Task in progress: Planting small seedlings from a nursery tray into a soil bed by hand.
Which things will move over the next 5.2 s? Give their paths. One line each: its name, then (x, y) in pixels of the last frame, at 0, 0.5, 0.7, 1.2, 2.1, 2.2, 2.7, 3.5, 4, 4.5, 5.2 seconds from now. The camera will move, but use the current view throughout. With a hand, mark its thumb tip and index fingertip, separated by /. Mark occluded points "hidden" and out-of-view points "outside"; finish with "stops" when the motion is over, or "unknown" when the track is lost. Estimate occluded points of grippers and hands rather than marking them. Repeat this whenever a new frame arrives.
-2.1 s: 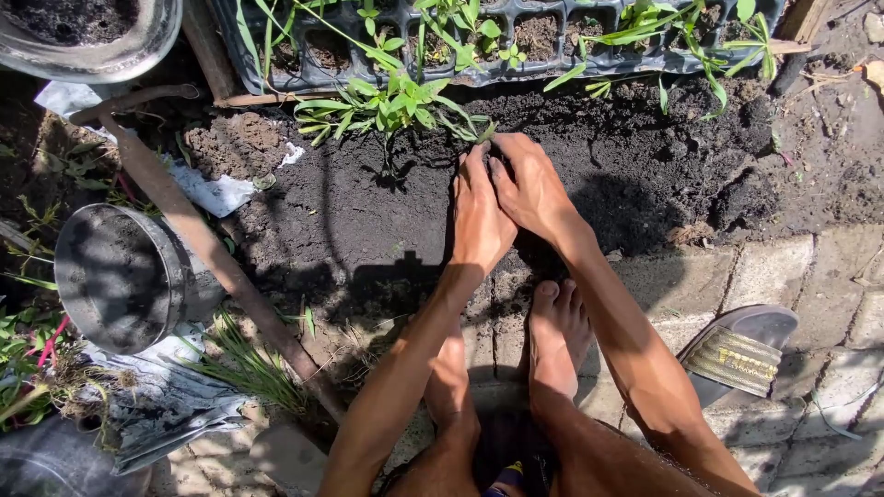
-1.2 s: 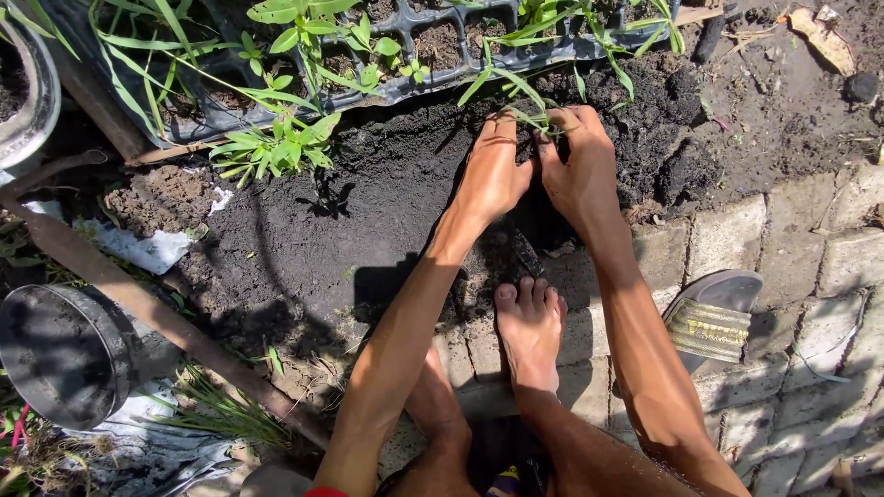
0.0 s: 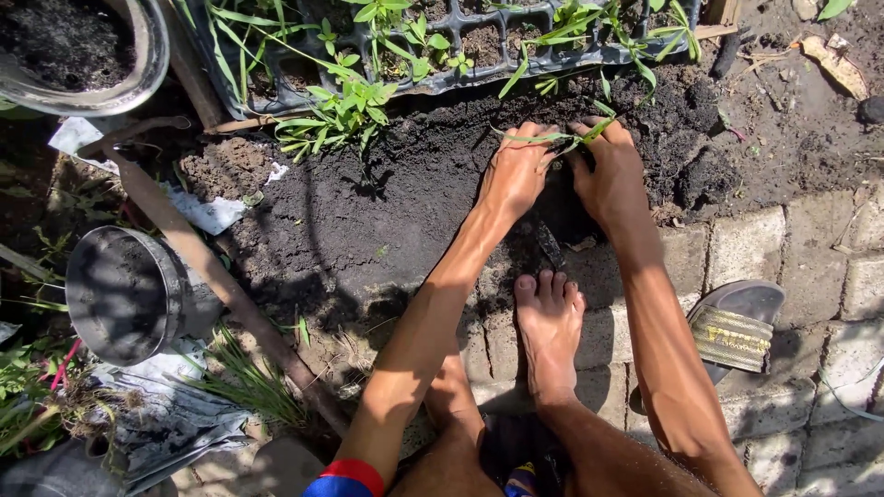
seedling with long grass-like leaves: (573, 138) (596, 127) stops
small seedling with a drooping leaf: hidden hidden hidden (356, 132) (543, 156) (541, 154) (520, 142) (520, 143) (541, 141) (524, 154) (537, 152)
left hand: (553, 148)/(552, 127) (424, 192)/(427, 174) (389, 203)/(390, 187) (379, 197)/(358, 177) (513, 145)/(504, 127) (525, 140)/(523, 110) (500, 168)/(511, 141) (410, 194)/(382, 178) (526, 167)/(508, 122) (513, 159)/(527, 117) (512, 170)/(519, 129)
right hand: (568, 154)/(567, 127) (506, 183)/(515, 162) (434, 167)/(438, 155) (389, 144)/(383, 129) (538, 161)/(539, 139) (534, 164)/(534, 139) (536, 149)/(535, 140) (528, 151)/(535, 141) (537, 151)/(542, 139) (538, 154)/(540, 141) (533, 162)/(542, 115)

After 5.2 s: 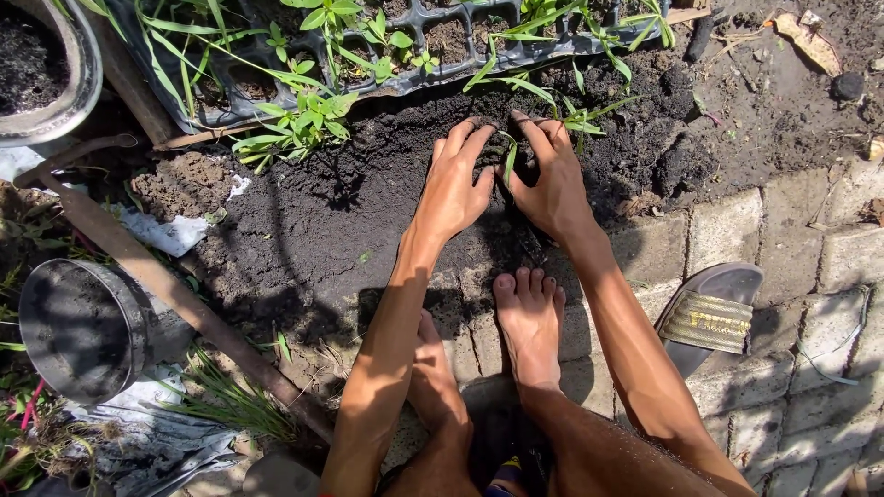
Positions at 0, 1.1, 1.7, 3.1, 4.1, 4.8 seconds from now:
tufted seedling with narrow leaves: (269, 144) (269, 144) (269, 144) (448, 137) (437, 145) (447, 132)
left hand: (486, 173)/(491, 130) (492, 164)/(500, 146) (344, 220)/(339, 201) (428, 180)/(423, 133) (435, 177)/(438, 163) (387, 225)/(387, 209)
right hand: (508, 163)/(514, 114) (516, 165)/(526, 135) (378, 184)/(381, 162) (466, 160)/(464, 142) (455, 181)/(458, 152) (410, 222)/(408, 203)

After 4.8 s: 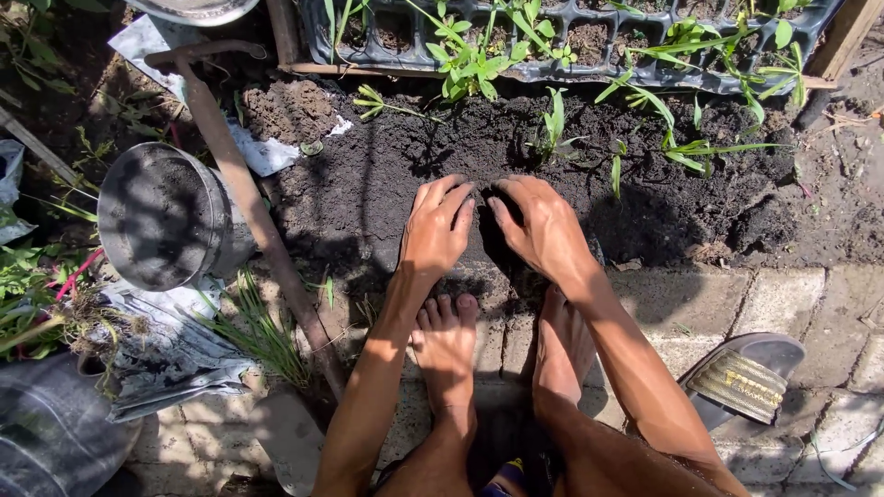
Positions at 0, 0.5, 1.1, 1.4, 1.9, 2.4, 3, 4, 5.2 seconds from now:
small thin-stemmed seedling with short leaves: (372, 102) (370, 101) (441, 144) (496, 176) (510, 176) (510, 166) (474, 156) (469, 164) (469, 164)
left hand: (471, 202)/(472, 187) (396, 196)/(378, 171) (460, 190)/(445, 155) (484, 181)/(504, 135) (476, 167)/(503, 114) (468, 162)/(468, 132) (460, 176)/(464, 144) (466, 186)/(466, 172) (488, 199)/(442, 131)
right hand: (496, 205)/(496, 187) (434, 161)/(431, 131) (461, 153)/(462, 141) (505, 182)/(504, 159) (516, 188)/(508, 166) (516, 181)/(507, 154) (475, 174)/(466, 149) (497, 192)/(485, 147) (513, 203)/(538, 170)

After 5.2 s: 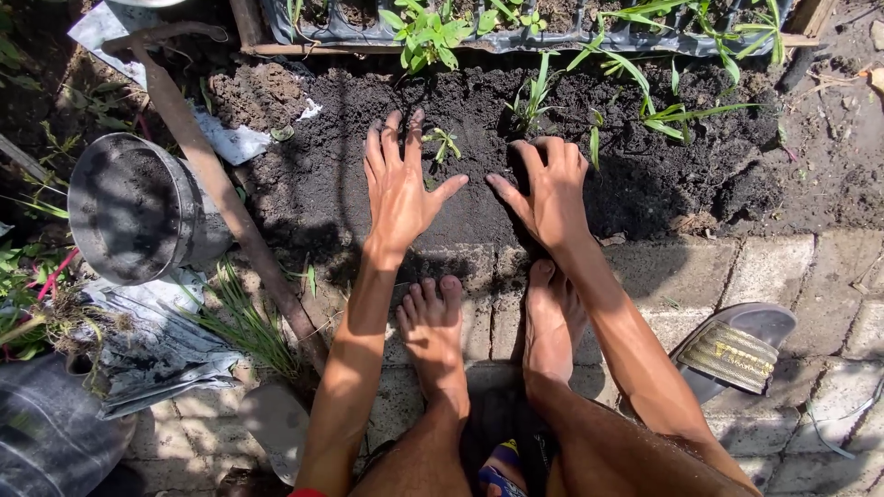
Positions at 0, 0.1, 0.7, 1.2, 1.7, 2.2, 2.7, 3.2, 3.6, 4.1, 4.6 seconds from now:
left hand: (466, 179)/(415, 110) (455, 173)/(414, 114) (396, 167)/(352, 132) (416, 169)/(379, 129) (435, 168)/(426, 142) (524, 159)/(514, 109) (517, 151)/(516, 115) (502, 163)/(503, 130) (522, 137)/(506, 71) (506, 164)/(505, 133) (497, 140)/(497, 88)
right hand: (492, 182)/(517, 148) (501, 176)/(519, 150) (454, 165)/(453, 137) (409, 159)/(405, 105) (457, 168)/(455, 123) (530, 157)/(526, 123) (531, 177)/(525, 141) (522, 155)/(528, 115) (546, 121)/(537, 72) (527, 161)/(527, 121) (516, 150)/(517, 93)

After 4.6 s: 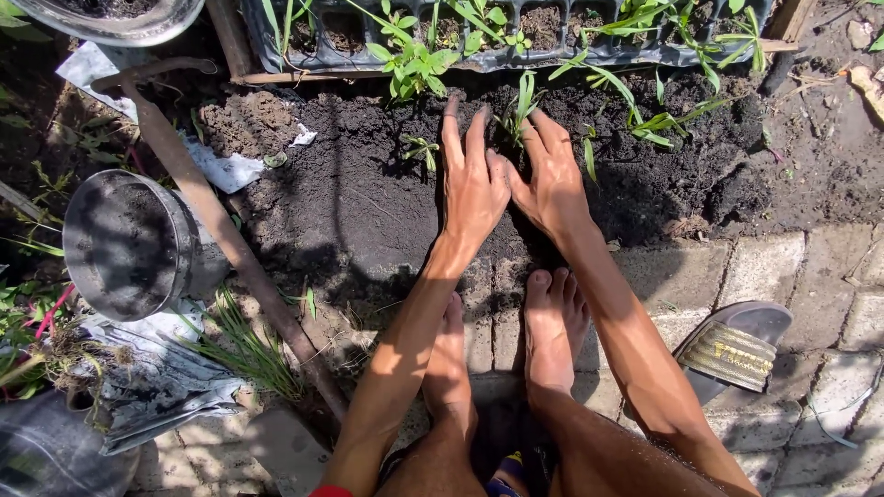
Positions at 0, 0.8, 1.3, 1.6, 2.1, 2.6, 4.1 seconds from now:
left hand: (488, 157)/(486, 106) (371, 196)/(317, 172) (379, 187)/(374, 155) (417, 184)/(391, 165) (501, 168)/(514, 138) (386, 172)/(382, 166) (528, 199)/(505, 158)
right hand: (508, 167)/(506, 111) (436, 235)/(448, 184) (402, 237)/(408, 200) (440, 218)/(454, 176) (519, 178)/(524, 144) (501, 177)/(500, 158) (542, 207)/(530, 161)

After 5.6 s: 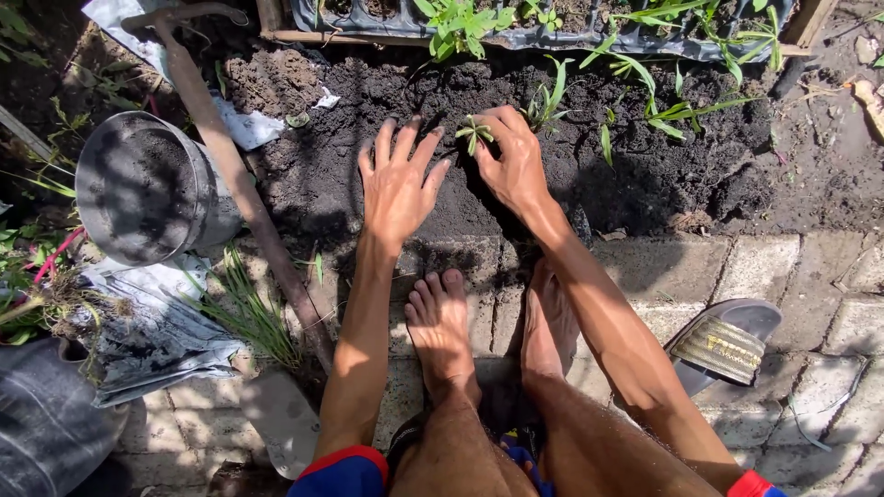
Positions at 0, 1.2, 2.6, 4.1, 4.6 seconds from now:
small thin-stemmed seedling with short leaves: (474, 133) (473, 144) (464, 141) (358, 66) (358, 66)
left hand: (446, 159)/(440, 133) (447, 163)/(443, 131) (415, 162)/(409, 148) (474, 156)/(479, 139) (513, 152)/(516, 130)
right hand: (481, 143)/(471, 126) (482, 150)/(470, 131) (479, 150)/(466, 132) (533, 130)/(554, 122) (533, 135)/(543, 127)

